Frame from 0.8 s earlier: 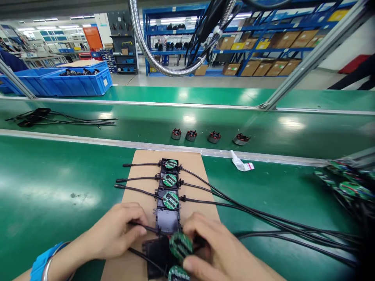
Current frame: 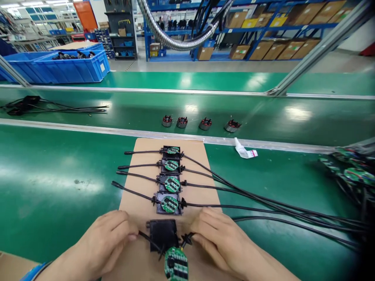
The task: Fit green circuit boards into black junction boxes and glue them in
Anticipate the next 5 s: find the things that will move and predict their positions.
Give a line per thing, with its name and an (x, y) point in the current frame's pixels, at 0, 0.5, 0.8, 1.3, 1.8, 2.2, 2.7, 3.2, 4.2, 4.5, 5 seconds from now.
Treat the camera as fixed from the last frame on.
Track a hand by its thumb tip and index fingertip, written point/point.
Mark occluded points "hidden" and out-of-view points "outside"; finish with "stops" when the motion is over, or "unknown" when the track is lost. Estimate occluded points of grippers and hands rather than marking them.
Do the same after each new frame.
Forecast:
white glue tube: (245, 151) (245, 151) (245, 151) (245, 148) (199, 160) (187, 162) (182, 162) (187, 159) (189, 144) (182, 146) (177, 151)
round green circuit board with cables: (176, 265) (164, 241) (169, 237) (173, 233) stops
left hand: (131, 231)/(139, 235) (121, 240)/(126, 243) (131, 230)/(130, 238) (154, 196)/(153, 200) (197, 160)/(196, 165) (188, 160)/(182, 166) (189, 160)/(186, 169) (194, 166)/(190, 170) (170, 164)/(174, 157) (173, 176)/(179, 161) (172, 179)/(178, 162)
right hand: (197, 230)/(194, 238) (193, 235)/(196, 246) (198, 234)/(202, 246) (246, 138)/(244, 147) (204, 154)/(206, 152) (194, 161)/(191, 164) (189, 165)/(189, 166) (191, 165)/(191, 161) (184, 141)/(191, 146) (177, 141)/(182, 147) (171, 146)/(177, 149)

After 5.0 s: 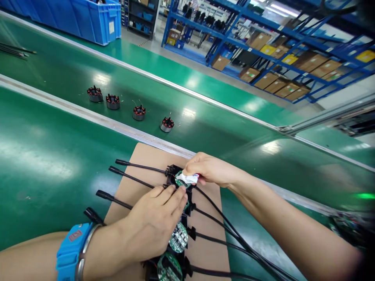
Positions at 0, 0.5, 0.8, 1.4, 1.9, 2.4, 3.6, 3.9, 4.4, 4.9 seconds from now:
white glue tube: (188, 179) (186, 178) (189, 179) (199, 187) (197, 178) (205, 189) (194, 211) (199, 213) (196, 202) (200, 239)
left hand: (176, 224)/(188, 197) (176, 224)/(187, 198) (174, 222)/(187, 198) (174, 220)/(187, 198) (174, 220)/(186, 198) (179, 251)/(189, 219) (168, 260)/(183, 229) (167, 261)/(182, 229) (166, 264)/(182, 230) (160, 253)/(172, 245)
right hand: (186, 174)/(195, 183) (182, 174)/(194, 182) (186, 175)/(197, 183) (194, 181)/(206, 191) (191, 173)/(202, 183) (197, 180)/(207, 192) (185, 202)/(199, 215) (189, 202)/(203, 217) (186, 193)/(197, 206) (191, 221)/(206, 246)

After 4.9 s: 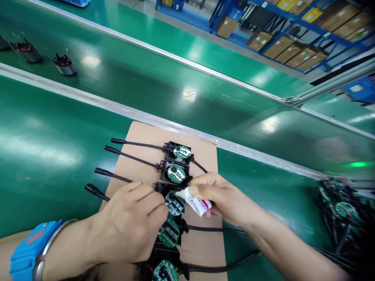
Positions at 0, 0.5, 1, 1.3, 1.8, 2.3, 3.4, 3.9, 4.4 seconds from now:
white glue tube: (195, 202) (182, 208) (189, 214) (194, 219) (193, 208) (192, 209) (172, 260) (166, 258) (179, 270)
round green circuit board with cables: (175, 203) (168, 209) (172, 204) (174, 204) (175, 205) (174, 210) (172, 202) stops
left hand: (158, 216)/(170, 209) (178, 203)/(160, 213) (170, 196)/(162, 205) (167, 192)/(162, 201) (176, 196)/(179, 192) (186, 198)/(187, 200) outside/(171, 263) outside/(166, 268) outside/(167, 268)
right hand: (187, 188)/(201, 208) (174, 196)/(189, 214) (182, 203)/(194, 221) (187, 207)/(200, 226) (184, 197)/(199, 215) (184, 195)/(195, 214) (159, 244)/(179, 263) (154, 240)/(176, 262) (167, 247)/(185, 272)

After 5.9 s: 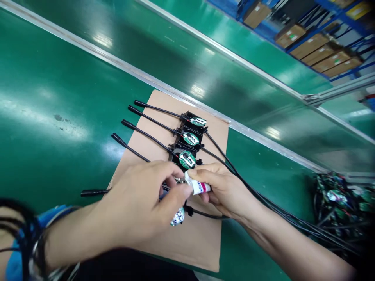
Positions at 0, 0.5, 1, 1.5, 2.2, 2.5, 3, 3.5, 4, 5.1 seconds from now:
white glue tube: (197, 186) (201, 184) (202, 180) (213, 216) (180, 222) (182, 224) (191, 240) (199, 243) (197, 233) (196, 258)
round green circuit board with cables: (177, 216) (177, 216) (177, 216) (177, 216) (170, 219) (171, 220) (175, 220) (182, 223) (180, 225) (180, 221)
left hand: (187, 185)/(184, 183) (201, 175)/(185, 185) (194, 173)/(189, 178) (208, 204)/(192, 214) (166, 206)/(166, 223) (167, 207)/(168, 224) (174, 218)/(176, 236) (186, 225)/(187, 239) (185, 217)/(186, 233) (181, 238)/(179, 253)
right hand: (186, 172)/(197, 190) (191, 172)/(195, 182) (190, 167)/(193, 178) (198, 190)/(204, 217) (172, 203)/(176, 227) (172, 207)/(176, 229) (180, 224)/(188, 243) (191, 225)/(199, 246) (188, 215)/(198, 235) (183, 236)/(198, 266)

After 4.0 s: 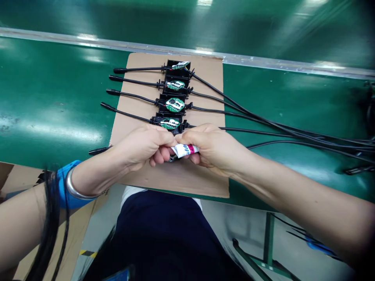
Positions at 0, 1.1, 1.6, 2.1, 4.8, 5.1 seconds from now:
white glue tube: (184, 150) (183, 166) (181, 165) (176, 152) hidden hidden
round green circuit board with cables: (174, 155) (171, 149) (170, 160) (168, 154) (167, 153) (170, 152)
left hand: (174, 144)/(172, 151) (170, 157)/(167, 165) (170, 156)/(166, 165) (165, 144)/(163, 154) (150, 208)/(152, 196) (143, 145)/(145, 145)
right hand: (174, 139)/(184, 150) (170, 154)/(185, 169) (168, 153)/(183, 168) (166, 143)/(177, 155) (198, 210)/(182, 215) (201, 145)/(195, 145)

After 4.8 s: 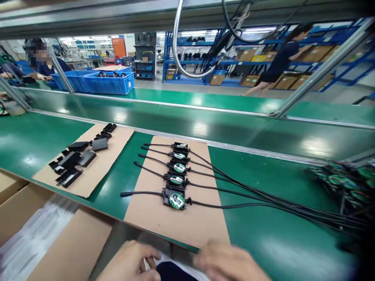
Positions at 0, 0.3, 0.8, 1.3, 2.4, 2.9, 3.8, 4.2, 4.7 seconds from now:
round green circuit board with cables: (176, 201) (178, 201) (178, 196) (175, 193) (178, 193) (176, 194) (173, 200) stops
left hand: (158, 266)/(160, 252) (159, 193)/(161, 193) (162, 191)/(166, 194) (162, 190)/(166, 192) (172, 198)/(176, 192) (170, 203)/(175, 204) (164, 186)/(178, 179) (163, 175)/(166, 177) (165, 174)/(168, 177)
right hand: (202, 258)/(189, 263) (200, 199)/(196, 199) (200, 210)/(195, 216) (186, 205)/(177, 194) (192, 209)/(185, 202) (189, 200)/(190, 207) (195, 186)/(189, 184) (204, 190)/(192, 183) (186, 186)/(178, 181)

